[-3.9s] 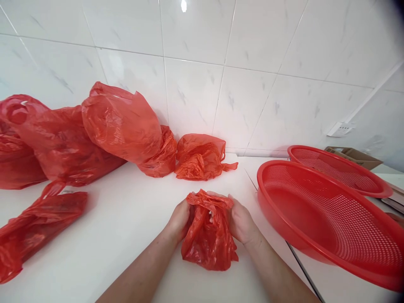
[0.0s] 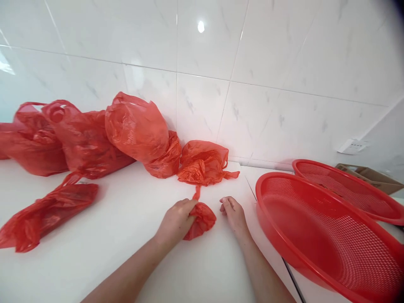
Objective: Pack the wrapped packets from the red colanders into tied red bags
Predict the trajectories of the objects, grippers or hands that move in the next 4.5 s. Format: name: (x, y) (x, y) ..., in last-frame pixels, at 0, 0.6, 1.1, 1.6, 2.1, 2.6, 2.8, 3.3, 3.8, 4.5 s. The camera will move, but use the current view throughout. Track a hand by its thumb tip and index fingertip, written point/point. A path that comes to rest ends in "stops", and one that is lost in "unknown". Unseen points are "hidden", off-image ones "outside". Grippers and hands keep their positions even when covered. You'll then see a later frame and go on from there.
red plastic bag with handles: (205, 173) (205, 173) (207, 169) (210, 172) (232, 177) (210, 191) (207, 188) (201, 175) (200, 175) (229, 205)
right hand: (223, 199)/(220, 205) (218, 204)/(215, 208) (219, 201)/(217, 200) (222, 184)/(220, 185) (234, 182)/(231, 184) (219, 207)/(214, 209) (223, 206)/(223, 194) (229, 204)/(244, 187) (221, 207)/(231, 188) (217, 209)/(209, 204)

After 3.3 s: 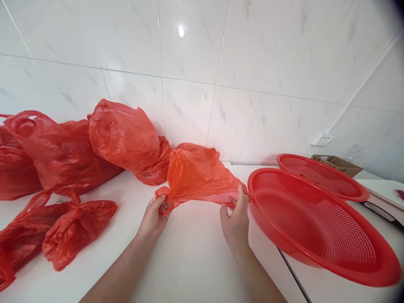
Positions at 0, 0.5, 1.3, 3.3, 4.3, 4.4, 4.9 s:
red plastic bag with handles: (197, 179) (196, 179) (225, 207) (201, 225) stops
left hand: (167, 195)/(167, 195) (190, 209)/(189, 191) (204, 218)/(203, 218) (195, 219)/(202, 217) (155, 200)/(153, 195) (155, 199)/(153, 195) (158, 199)/(158, 198)
right hand: (227, 204)/(239, 186) (219, 208)/(227, 188) (216, 211)/(208, 207) (213, 233)/(211, 224) (239, 212)/(234, 210) (247, 212)/(242, 208) unknown

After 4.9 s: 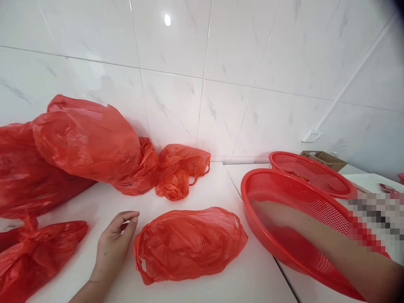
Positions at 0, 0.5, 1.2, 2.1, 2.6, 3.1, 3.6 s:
red plastic colander: (312, 231) (312, 231) (312, 231) (334, 211) (346, 200) stops
red plastic colander: (312, 174) (312, 174) (312, 174) (312, 174) (305, 171) (297, 173) (277, 193)

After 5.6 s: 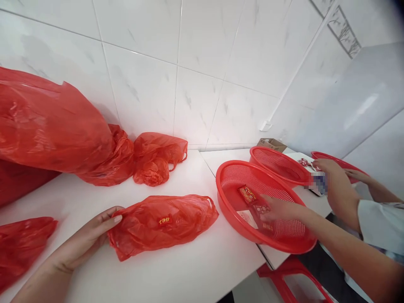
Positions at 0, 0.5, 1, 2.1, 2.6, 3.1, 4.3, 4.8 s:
red plastic bag with handles: (163, 224) (167, 223) (171, 222) (168, 221) (168, 219) (172, 218) (172, 202) (164, 189)
pale pink packet with wrapped sweets: (248, 219) (247, 206) (245, 192) (164, 225) (164, 225) (164, 225) hidden hidden
red and gold snack packets: (247, 194) (247, 194) (247, 194) (247, 194) (246, 183) hidden hidden hidden

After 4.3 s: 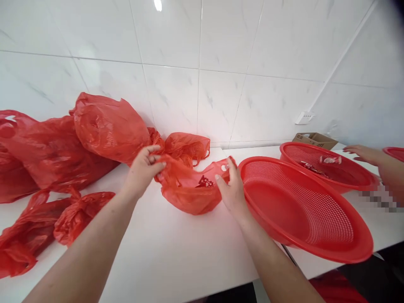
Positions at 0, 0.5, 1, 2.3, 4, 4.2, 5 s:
red plastic bag with handles: (193, 189) (188, 176) (188, 180) (194, 194) (195, 205) (195, 207) (191, 207)
right hand: (218, 176)/(228, 159) (222, 170)/(234, 153) (206, 172)/(206, 170) (216, 170)/(217, 182) (196, 181)/(187, 183) (199, 180)/(186, 185) (188, 193)/(187, 181)

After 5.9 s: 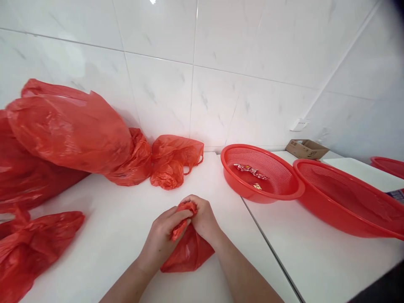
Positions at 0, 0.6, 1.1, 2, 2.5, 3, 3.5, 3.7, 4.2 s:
red plastic bag with handles: (187, 242) (192, 233) (194, 228) outside outside outside stops
crumpled red plastic bag: (167, 174) (167, 174) (167, 174) (167, 174) (167, 174) (167, 174) (171, 172) (166, 179) (180, 187)
left hand: (187, 224)/(196, 214) (183, 227)/(193, 217) (183, 263)/(181, 256) outside (1, 232)/outside (99, 220)/(100, 215) (172, 189)/(170, 185) (153, 192)/(151, 194) (176, 226)/(178, 209)
right hand: (186, 211)/(181, 209) (202, 192)/(201, 187) (213, 184)/(209, 187) (207, 191)/(206, 193) (205, 191)/(202, 193) (201, 193)/(200, 198) (179, 191)/(178, 180) (181, 188)/(184, 174) (194, 193)/(197, 186)

